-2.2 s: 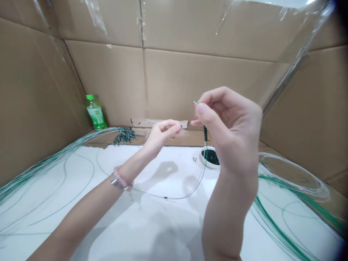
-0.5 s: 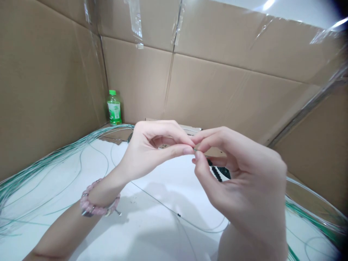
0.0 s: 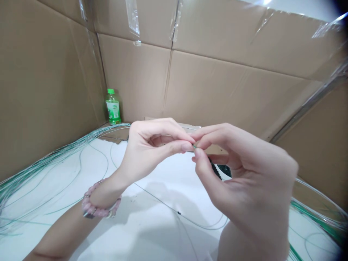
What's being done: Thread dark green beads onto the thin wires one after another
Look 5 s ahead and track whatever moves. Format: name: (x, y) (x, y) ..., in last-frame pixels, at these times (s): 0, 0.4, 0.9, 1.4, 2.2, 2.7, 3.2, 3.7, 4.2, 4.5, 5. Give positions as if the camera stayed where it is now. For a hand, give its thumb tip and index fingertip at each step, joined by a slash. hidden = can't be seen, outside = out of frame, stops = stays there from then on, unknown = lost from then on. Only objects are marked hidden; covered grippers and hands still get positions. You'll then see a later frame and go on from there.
thin green and white wires strung with beads: (179, 213) (179, 211) (180, 207) (178, 207) (209, 210) (251, 208) (215, 211) (178, 209) (179, 205) stops
small dark green bead: (194, 146) (194, 147) (191, 140) (186, 138) hidden hidden hidden hidden hidden hidden hidden
small dark green bead: hidden hidden hidden hidden hidden hidden hidden (180, 130) (184, 137) (184, 136) (187, 141)
left hand: (196, 145)/(200, 144) (194, 147)/(198, 146) (189, 137)/(195, 140) (184, 135)/(185, 143) (207, 127)/(204, 134) unknown
right hand: (198, 154)/(195, 158) (197, 154)/(191, 156) (195, 142)/(193, 149) (188, 143)/(187, 144) (231, 135)/(233, 142) (278, 136)/(282, 141) (239, 133)/(242, 141) (188, 145)/(192, 156) (188, 148)/(192, 155) (188, 146)/(192, 154) (191, 149)/(194, 161)

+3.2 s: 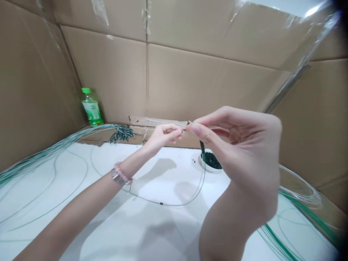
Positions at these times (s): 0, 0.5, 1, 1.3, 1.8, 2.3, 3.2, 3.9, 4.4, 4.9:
thin green and white wires strung with beads: (162, 204) (122, 207) (123, 203) (122, 202) (126, 203) (125, 201) (127, 200) (130, 200) (126, 196) (110, 202)
small dark green bead: hidden (135, 126) (136, 133) (136, 132) (141, 136) (141, 136) (146, 141) (142, 143) (137, 136) (130, 131)
right hand: (193, 124)/(192, 132) (143, 140)/(145, 151) (145, 144)/(141, 150) (144, 142)/(141, 150) (149, 144)/(145, 156) (148, 144)/(144, 157) (152, 145)/(144, 161) (151, 144)/(146, 157) (144, 141)/(143, 152) (143, 139)/(129, 143)

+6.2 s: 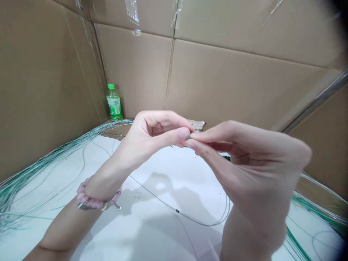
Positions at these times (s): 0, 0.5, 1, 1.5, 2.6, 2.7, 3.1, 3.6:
thin green and white wires strung with beads: (177, 211) (174, 210) (172, 203) (167, 213) (168, 202) (168, 201) (167, 206) (167, 209)
small dark green bead: (189, 136) (191, 125) (191, 128) (193, 127) (192, 132) (190, 133) (188, 130) hidden
left hand: (191, 132)/(196, 133) (191, 126)/(197, 124) (190, 127)/(195, 127) (195, 135)/(195, 128) (189, 132)/(195, 136) (188, 133)/(196, 137) (185, 130)/(190, 134) (182, 127)/(185, 130)
right hand: (194, 141)/(192, 146) (200, 132)/(195, 128) (201, 129)/(195, 132) (203, 129)/(195, 136) (203, 132)/(199, 143) (201, 133)/(198, 143) (194, 134)/(192, 138) (193, 135)/(191, 133)

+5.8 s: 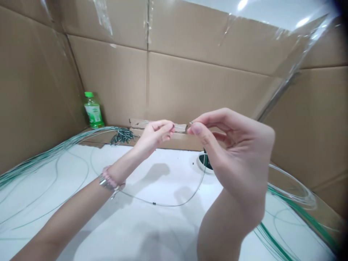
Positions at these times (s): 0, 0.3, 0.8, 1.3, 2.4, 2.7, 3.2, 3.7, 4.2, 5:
thin green and white wires strung with beads: (154, 204) (126, 203) (118, 199) (118, 197) (115, 196) (117, 195) (115, 195) (112, 193) (113, 196) (119, 195)
small dark green bead: (173, 126) (143, 125) (142, 128) (142, 126) (142, 126) (144, 129) (146, 130) (142, 127) (142, 127) (148, 132)
left hand: (180, 125)/(178, 131) (142, 120)/(148, 130) (141, 123)/(147, 129) (139, 122)/(145, 130) (139, 122)/(146, 129) (144, 128)/(149, 129) (145, 127)/(150, 131) (140, 122)/(145, 127) (140, 123)/(147, 128) (145, 132)/(150, 135)
right hand: (196, 126)/(194, 131) (154, 137)/(149, 136) (151, 137)/(144, 139) (149, 137)/(142, 134) (150, 136)/(142, 134) (151, 136)/(146, 140) (151, 131)/(143, 139) (148, 130)/(140, 134) (149, 130)/(147, 139) (154, 130)/(150, 142)

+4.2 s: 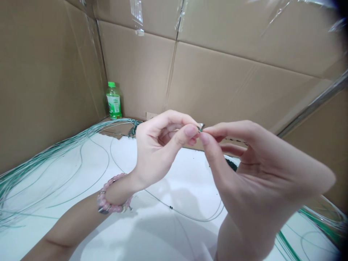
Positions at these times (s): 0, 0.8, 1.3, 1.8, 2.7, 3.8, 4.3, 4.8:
left hand: (197, 124)/(204, 130) (195, 134)/(202, 138) (195, 128)/(194, 136) (196, 128)/(195, 134) (193, 124)/(193, 132) (191, 131)/(194, 135) (193, 133)/(200, 137) (190, 125)/(188, 135)
right hand: (205, 134)/(206, 144) (210, 134)/(202, 146) (203, 136)/(212, 138) (206, 133)/(231, 117) unknown

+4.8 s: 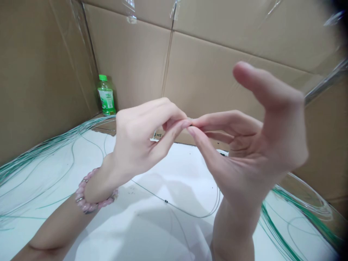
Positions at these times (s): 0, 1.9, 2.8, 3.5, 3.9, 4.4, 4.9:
thin green and white wires strung with beads: (166, 202) (227, 201) (177, 191) stops
small dark green bead: hidden (205, 124) (198, 119) (198, 123) (200, 126) (198, 122) (196, 117)
left hand: (186, 120)/(184, 130) (210, 120)/(207, 125) (201, 115)/(205, 118) (200, 120)/(204, 123) (200, 124)/(208, 121) (199, 124)/(203, 117) (195, 117)/(199, 117)

